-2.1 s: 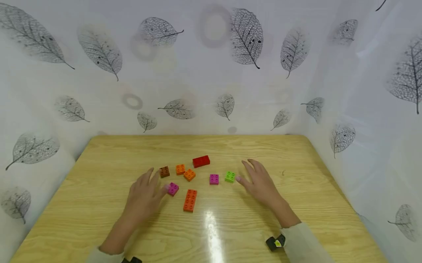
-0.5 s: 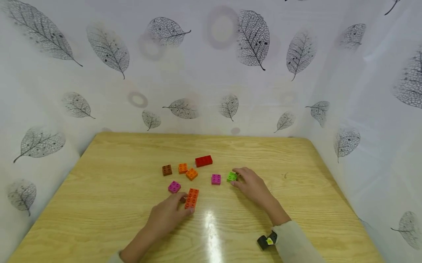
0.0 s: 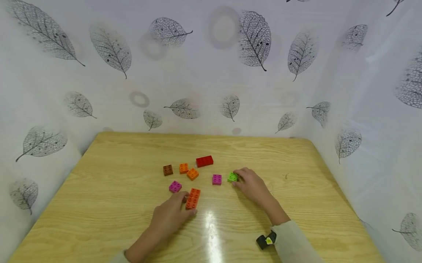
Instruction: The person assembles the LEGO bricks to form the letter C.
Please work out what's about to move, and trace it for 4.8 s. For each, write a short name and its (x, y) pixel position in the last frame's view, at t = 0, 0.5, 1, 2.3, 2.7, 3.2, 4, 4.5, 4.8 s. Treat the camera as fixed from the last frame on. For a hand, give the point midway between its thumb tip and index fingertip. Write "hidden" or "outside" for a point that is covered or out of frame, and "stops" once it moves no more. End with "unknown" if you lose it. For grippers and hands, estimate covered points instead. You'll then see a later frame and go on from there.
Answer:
long red-orange brick: (193, 199) (195, 199) (198, 199) (204, 201) stops
lime green square brick: (233, 177) (233, 179) (233, 183) (226, 192) (224, 195) (220, 193) (217, 196) stops
left hand: (193, 203) (194, 203) (196, 204) (200, 200) stops
right hand: (232, 179) (233, 180) (233, 185) (226, 193) (224, 194) (220, 195) (216, 197) stops

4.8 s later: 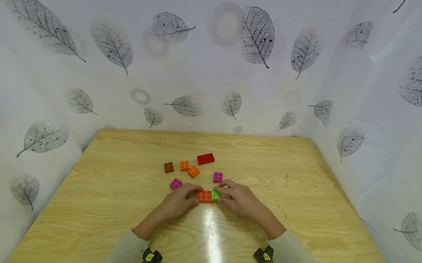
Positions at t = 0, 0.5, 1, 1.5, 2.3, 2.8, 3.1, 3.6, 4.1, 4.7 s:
magenta square brick: (176, 184) (176, 184) (176, 184) (177, 184) (176, 185) (178, 186) (178, 186) (178, 187) (183, 188) (194, 192)
left hand: (201, 194) (201, 194) (202, 195) (181, 182) (176, 183) (177, 186) (177, 186) (178, 187) (183, 188) (195, 192)

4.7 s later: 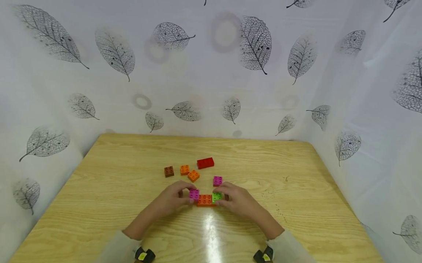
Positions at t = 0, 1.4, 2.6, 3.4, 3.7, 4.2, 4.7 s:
left hand: (195, 196) (198, 198) (195, 192) (174, 170) (171, 170) stops

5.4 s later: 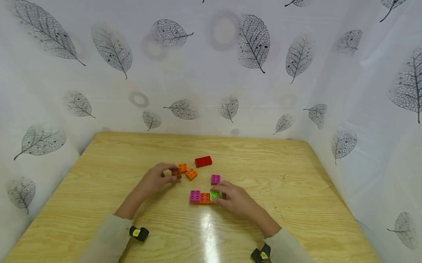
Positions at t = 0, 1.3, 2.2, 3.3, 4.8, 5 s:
brown square brick: (176, 174) (192, 190) (195, 192) stops
left hand: (176, 173) (194, 192) (196, 193) (197, 194) (183, 166) (183, 166)

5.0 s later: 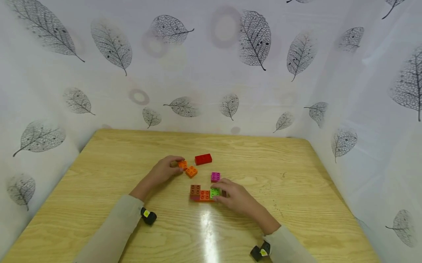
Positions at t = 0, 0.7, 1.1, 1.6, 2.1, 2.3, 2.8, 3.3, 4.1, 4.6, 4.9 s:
orange square brick: (183, 165) (181, 167) (183, 172) (187, 178) (191, 181) (191, 183) (194, 185) (194, 187) stops
left hand: (184, 164) (182, 166) (184, 172) (189, 178) (192, 181) (193, 183) (196, 186) (197, 187) (197, 188) (189, 173) (189, 168)

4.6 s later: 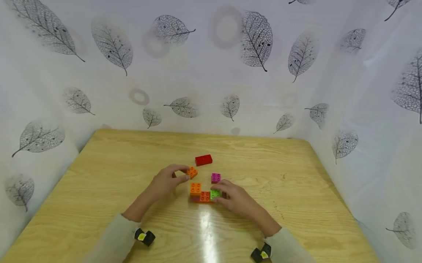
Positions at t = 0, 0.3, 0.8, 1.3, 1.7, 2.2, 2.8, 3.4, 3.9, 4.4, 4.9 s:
orange square brick: (192, 172) (192, 172) (192, 172) (191, 172) (191, 172) (193, 178) (195, 185) stops
left hand: (190, 174) (190, 169) (194, 171) (193, 171) (192, 170) (195, 178) (196, 185) stops
right hand: (211, 195) (211, 195) (211, 195) (211, 195) (211, 195) (211, 195) (211, 195) (211, 195) (211, 195) (211, 194) (202, 187)

